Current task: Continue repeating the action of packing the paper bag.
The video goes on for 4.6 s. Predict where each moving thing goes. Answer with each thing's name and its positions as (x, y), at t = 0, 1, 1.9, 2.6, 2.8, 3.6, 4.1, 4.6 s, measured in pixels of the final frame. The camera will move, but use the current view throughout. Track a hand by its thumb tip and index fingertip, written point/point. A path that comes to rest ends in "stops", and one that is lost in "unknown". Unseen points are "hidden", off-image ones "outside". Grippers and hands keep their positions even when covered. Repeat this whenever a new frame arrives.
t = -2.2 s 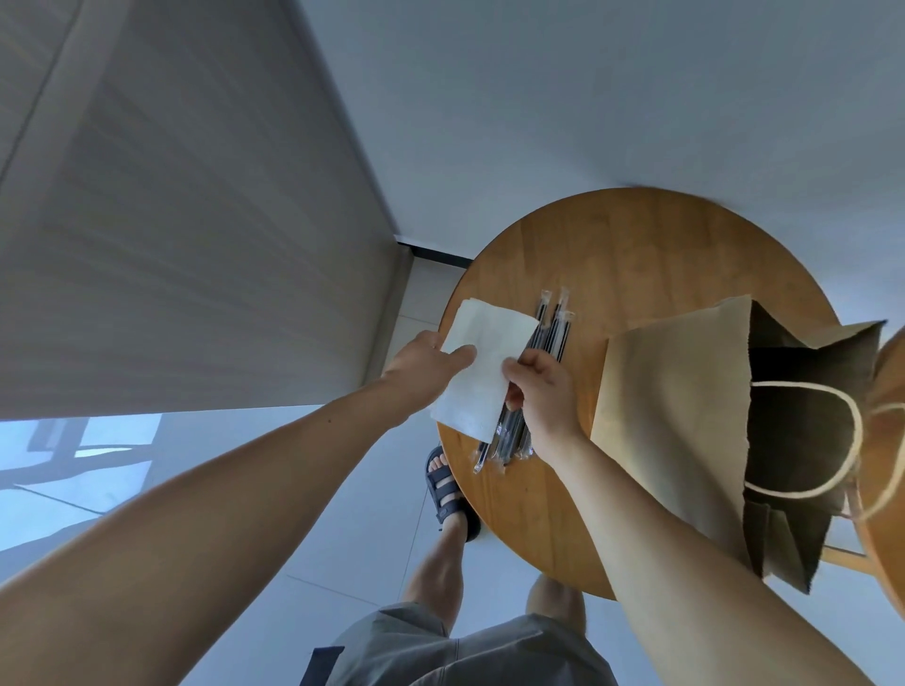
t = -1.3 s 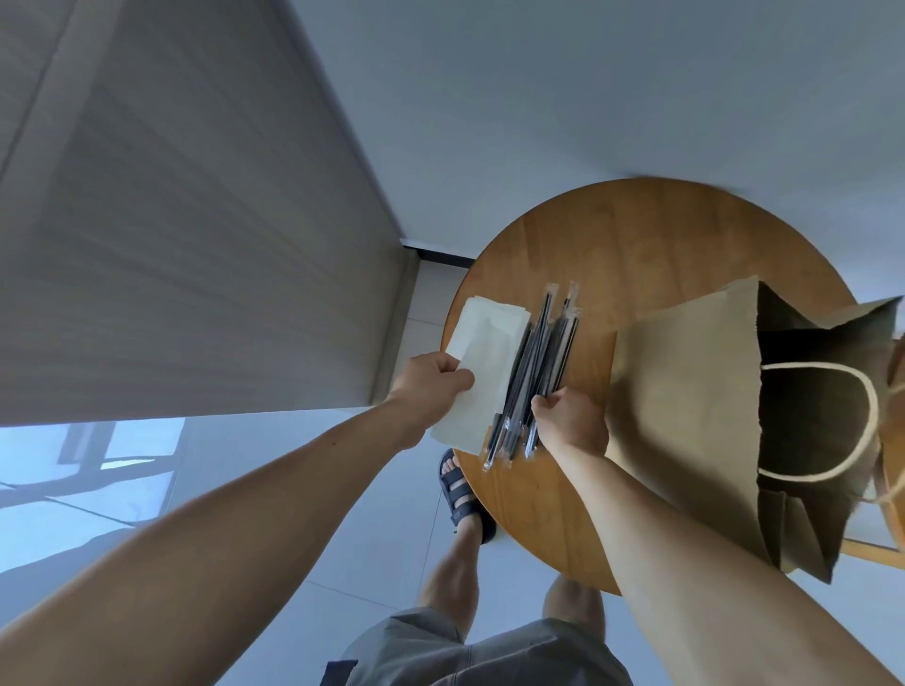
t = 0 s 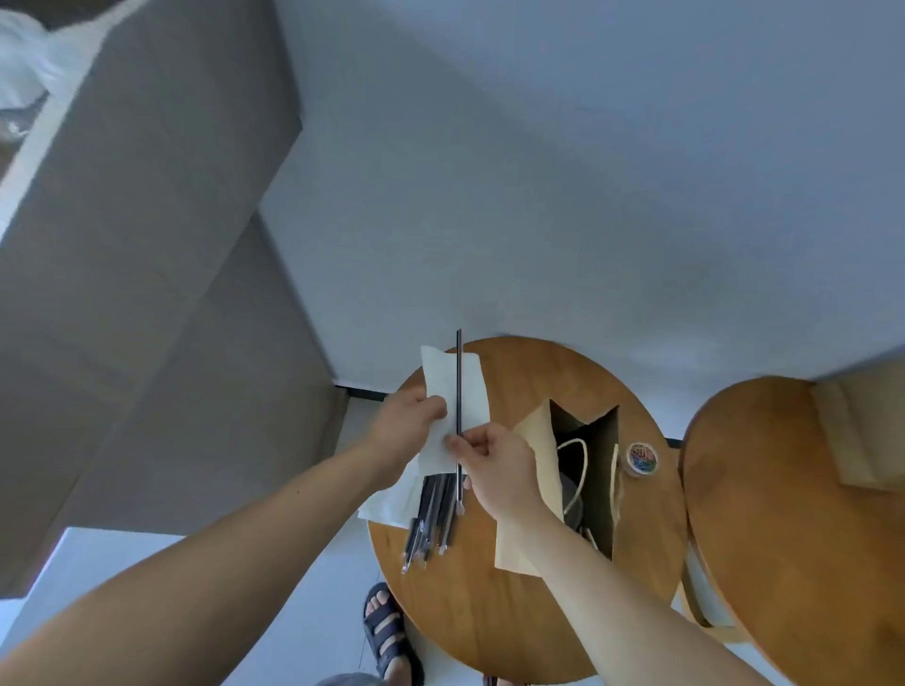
white paper napkin: (452, 407) (609, 407) (592, 398) (565, 446) (571, 472) (542, 480) (577, 484) hidden
wrapped black straw: (460, 420) (594, 413) (581, 422) (572, 451) (584, 476) (545, 484) (564, 500) hidden
brown paper bag with handles: (559, 488) (559, 488) (565, 511) (557, 506) (566, 500) (562, 490) stops
left hand: (441, 413)/(444, 421) (613, 397)/(588, 362) (524, 489)/(527, 512) (501, 499)/(516, 510) (507, 487)/(518, 500) (511, 481)/(516, 493) (556, 481)/(546, 488) (594, 545)/(579, 504)
right hand: (446, 434)/(455, 444) (590, 389)/(592, 374) (578, 396)/(576, 391) (575, 442)/(569, 430) (581, 470)/(582, 479) (541, 482)/(553, 464) (659, 387)/(660, 392) (589, 501)/(567, 494)

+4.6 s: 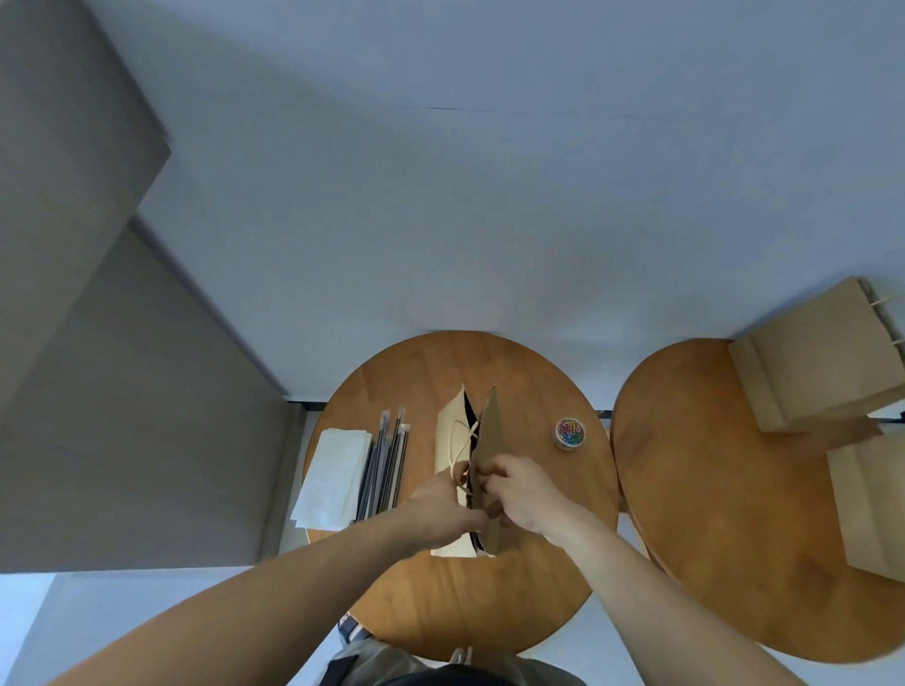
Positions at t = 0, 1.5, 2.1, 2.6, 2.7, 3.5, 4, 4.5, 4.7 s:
brown paper bag with handles: (471, 474) (503, 487) (522, 463) (522, 463) (522, 462) (518, 467) (517, 467) (509, 473) (504, 477)
blue paper clip: hidden hidden hidden hidden hidden hidden (563, 423) (551, 394) (533, 442)
left hand: (489, 520)/(481, 484) (487, 451)/(473, 449) (490, 434)/(484, 441) (485, 434)/(483, 438) (484, 434)/(485, 439) (480, 439)/(482, 444) (481, 439)/(480, 444) (486, 436)/(473, 437) (492, 436)/(482, 438)
right hand: (491, 480)/(474, 476) (539, 457)/(543, 463) (584, 428)/(591, 443) (569, 429)/(571, 439) (573, 431)/(576, 441) (573, 422)/(575, 429) (570, 409)/(569, 403) (553, 398)/(554, 392) (536, 445)/(538, 441)

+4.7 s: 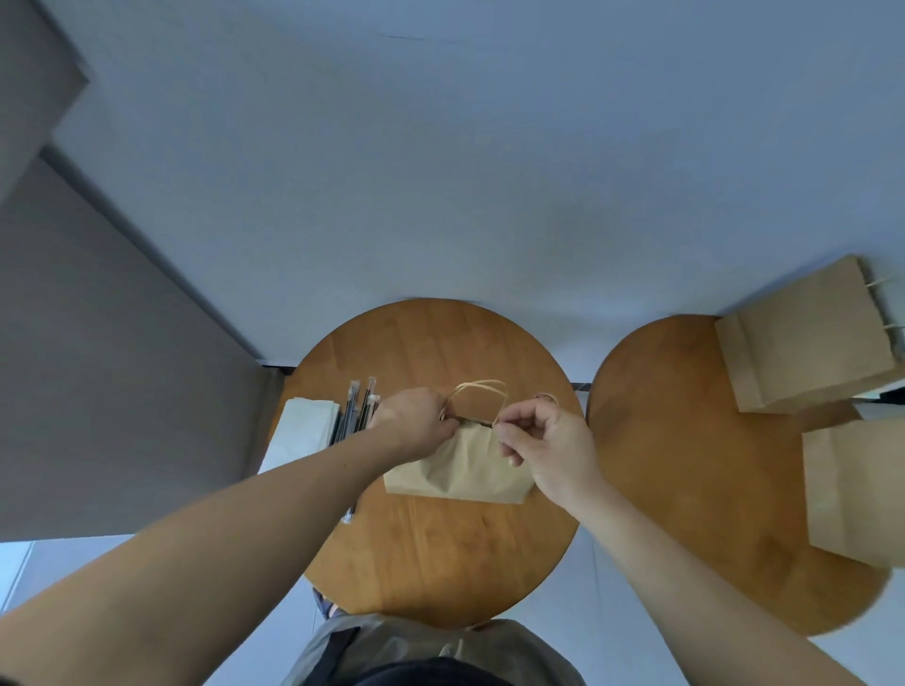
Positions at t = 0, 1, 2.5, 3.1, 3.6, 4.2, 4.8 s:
brown paper bag with handles: (461, 460) (463, 476) (453, 476) (457, 472) (464, 466) (461, 465) (342, 446)
blue paper clip: (495, 423) (476, 440) (465, 440) (468, 438) (464, 443) (459, 432) (321, 328)
left hand: (455, 414)/(445, 415) (468, 436)/(446, 442) (456, 438)/(445, 447) (461, 436)/(448, 445) (414, 471)/(419, 431) (398, 450)/(405, 448) (204, 390)/(209, 386)
right hand: (497, 427)/(499, 423) (478, 427)/(475, 424) (465, 435)/(466, 429) (465, 439)/(470, 427) (519, 478)/(524, 415) (528, 427)/(528, 416) (471, 314)/(474, 313)

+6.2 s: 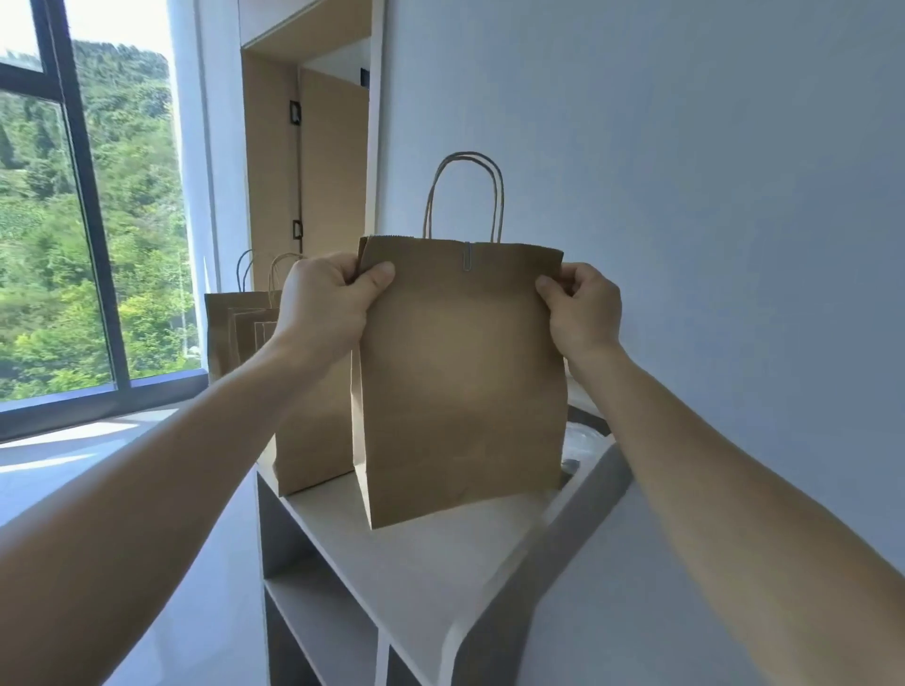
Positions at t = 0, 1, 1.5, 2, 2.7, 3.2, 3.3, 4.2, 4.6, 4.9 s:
brown paper bag with handles: (461, 375) (424, 399) (455, 382) stops
blue paper clip: (468, 255) (434, 337) (463, 330) (461, 330) (461, 330) hidden hidden hidden hidden hidden
left hand: (388, 267)/(390, 295) (403, 384)/(390, 402) (432, 369)/(412, 384) (435, 358)/(418, 331) (693, 453)/(683, 398) outside/(895, 593) outside outside outside outside
right hand: (541, 278)/(542, 274) (468, 337)/(468, 330) (506, 327)/(498, 323) (495, 333)/(514, 321) (735, 466)/(763, 446) outside outside unknown

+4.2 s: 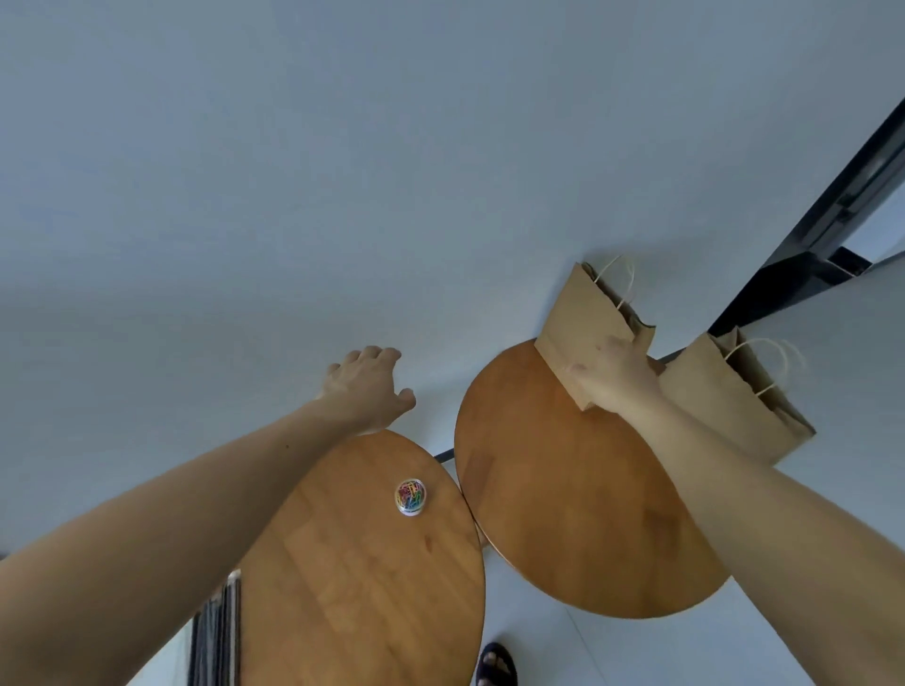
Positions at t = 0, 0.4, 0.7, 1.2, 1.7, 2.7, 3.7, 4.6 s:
brown paper bag with handles: (591, 332) (594, 332) (593, 340) (495, 352) (282, 563) (269, 604) (249, 645) (173, 635)
left hand: (411, 386)/(396, 347) (440, 391)/(422, 359) (431, 395)/(412, 365) (414, 406)/(394, 371) (253, 594)/(225, 552) (278, 608)/(250, 601) (243, 664)/(215, 587) outside
right hand: (572, 363)/(592, 355) (618, 335)/(642, 325) (622, 343)/(625, 356) (533, 349)/(548, 362) (315, 552)/(328, 563) (290, 596)/(302, 608) (274, 630)/(314, 603) outside

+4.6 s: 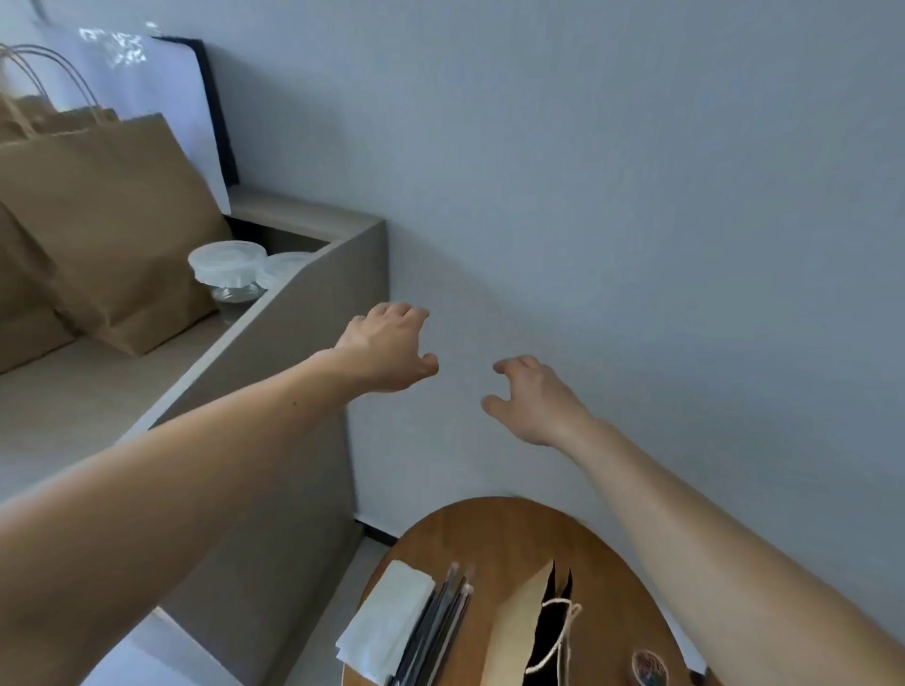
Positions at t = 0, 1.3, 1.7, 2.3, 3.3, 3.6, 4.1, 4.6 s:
brown paper bag with handles: (529, 632) (529, 632) (529, 632) (529, 632) (531, 675) (530, 660) (533, 669) (549, 650)
clear lidded plastic cup: (284, 270) (259, 287) (222, 271) (471, 279) (582, 544) (595, 554) (545, 628) (535, 648)
left hand: (434, 354)/(423, 306) (166, 283)/(153, 250) (160, 256)/(145, 218) (416, 280)/(409, 226) (519, 649)/(504, 659) (489, 636)/(488, 654) (492, 649)/(497, 670) (488, 639)/(490, 655)
right hand: (483, 394)/(498, 361) (247, 301)/(281, 255) (205, 272)/(250, 220) (457, 270)/(512, 207) (558, 552)/(606, 504) (571, 565)/(621, 512) outside/(526, 588) (516, 657)/(555, 595)

